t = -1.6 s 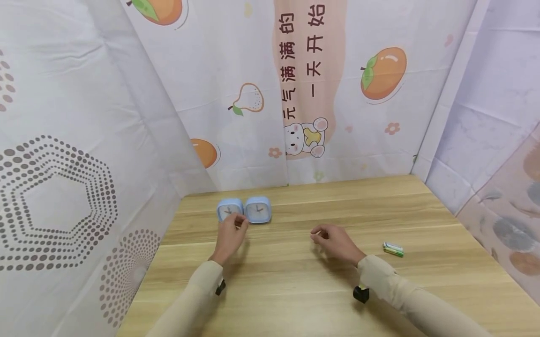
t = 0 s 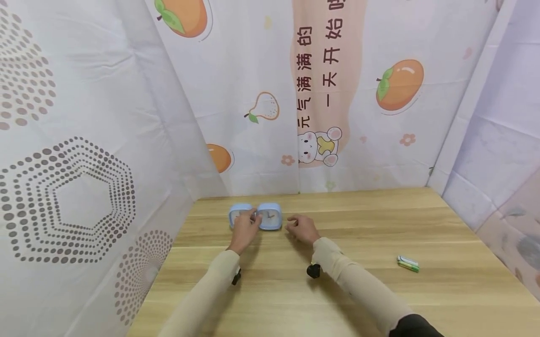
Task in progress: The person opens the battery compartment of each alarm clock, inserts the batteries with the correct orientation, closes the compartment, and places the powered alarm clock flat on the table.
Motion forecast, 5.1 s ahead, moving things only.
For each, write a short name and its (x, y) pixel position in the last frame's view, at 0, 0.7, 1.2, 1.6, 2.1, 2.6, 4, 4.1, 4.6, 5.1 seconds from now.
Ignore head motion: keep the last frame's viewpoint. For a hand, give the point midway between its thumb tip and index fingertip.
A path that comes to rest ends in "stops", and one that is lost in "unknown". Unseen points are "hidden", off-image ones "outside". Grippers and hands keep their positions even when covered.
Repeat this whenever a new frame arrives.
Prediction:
light blue alarm clock: (269, 216) (270, 218) (270, 221) (270, 221) (274, 224) (280, 227) (301, 237) (304, 238) (314, 244) (322, 252)
left hand: (256, 213) (257, 217) (256, 219) (257, 217) (260, 220) (266, 222) (289, 232) (291, 233) (301, 239) (312, 248)
right hand: (285, 225) (278, 225) (278, 224) (279, 225) (283, 227) (288, 231) (311, 240) (313, 242) (324, 248) (333, 255)

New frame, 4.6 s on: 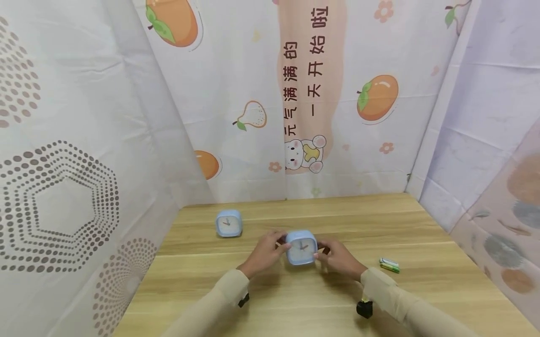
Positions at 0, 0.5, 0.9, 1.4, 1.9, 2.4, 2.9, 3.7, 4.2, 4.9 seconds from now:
light blue alarm clock: (301, 247) (309, 255) (315, 260) (316, 262) (317, 263) (318, 264) (318, 264) (316, 271) (314, 274) (314, 275)
left hand: (289, 243) (299, 251) (304, 257) (305, 261) (306, 261) (302, 262) (305, 266) (306, 274) (306, 279) (308, 279)
right hand: (311, 251) (320, 258) (326, 263) (327, 265) (329, 267) (331, 264) (330, 261) (328, 272) (326, 275) (326, 276)

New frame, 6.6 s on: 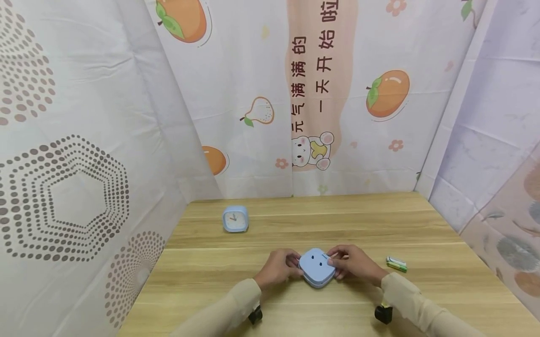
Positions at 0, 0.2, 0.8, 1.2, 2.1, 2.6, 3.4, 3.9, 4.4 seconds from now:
light blue battery cover: (323, 256) (323, 256) (325, 256) (326, 257) (329, 261) (330, 263) (328, 269) (326, 274) (323, 275)
left hand: (301, 271) (301, 271) (311, 275) (311, 271) (305, 267) (304, 272) (302, 267) (314, 277) (312, 272)

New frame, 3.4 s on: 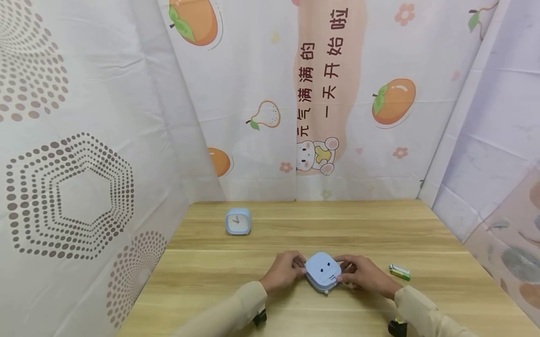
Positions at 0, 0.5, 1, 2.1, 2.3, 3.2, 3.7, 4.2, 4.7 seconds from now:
light blue battery cover: (332, 274) (330, 279) (326, 280) (324, 282) stops
left hand: (306, 272) (317, 281) (316, 276) (316, 275) (316, 276) stops
right hand: (334, 272) (334, 270) (334, 275) (325, 287) (325, 287) (325, 290) (324, 287) stops

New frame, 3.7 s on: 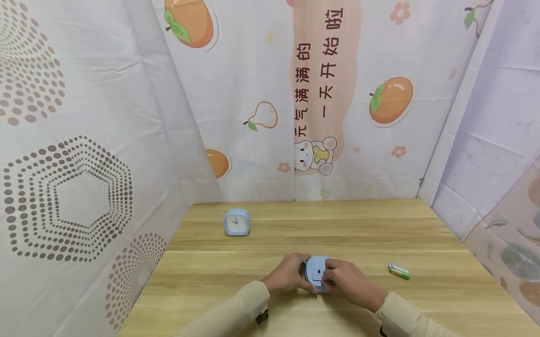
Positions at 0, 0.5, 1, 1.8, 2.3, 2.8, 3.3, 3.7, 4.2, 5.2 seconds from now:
light blue battery cover: (319, 282) (321, 280) (319, 279) (319, 278) (322, 277) (327, 272) (332, 270) (338, 270) (341, 271) (354, 284)
right hand: (323, 287) (323, 286) (322, 284) (322, 280) (325, 275) (331, 273) (335, 272) (340, 271) (343, 272) (355, 285)

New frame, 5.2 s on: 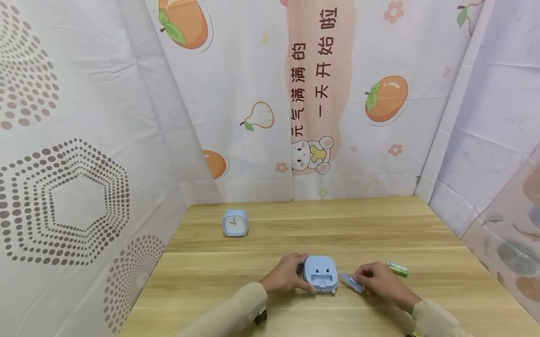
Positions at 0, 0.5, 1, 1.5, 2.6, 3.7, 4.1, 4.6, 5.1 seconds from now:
light blue battery cover: (352, 283) (357, 288) (361, 291) stops
right hand: (353, 283) (358, 288) (362, 290) (364, 293) (364, 280) (386, 269) (394, 268) (400, 273) (403, 278)

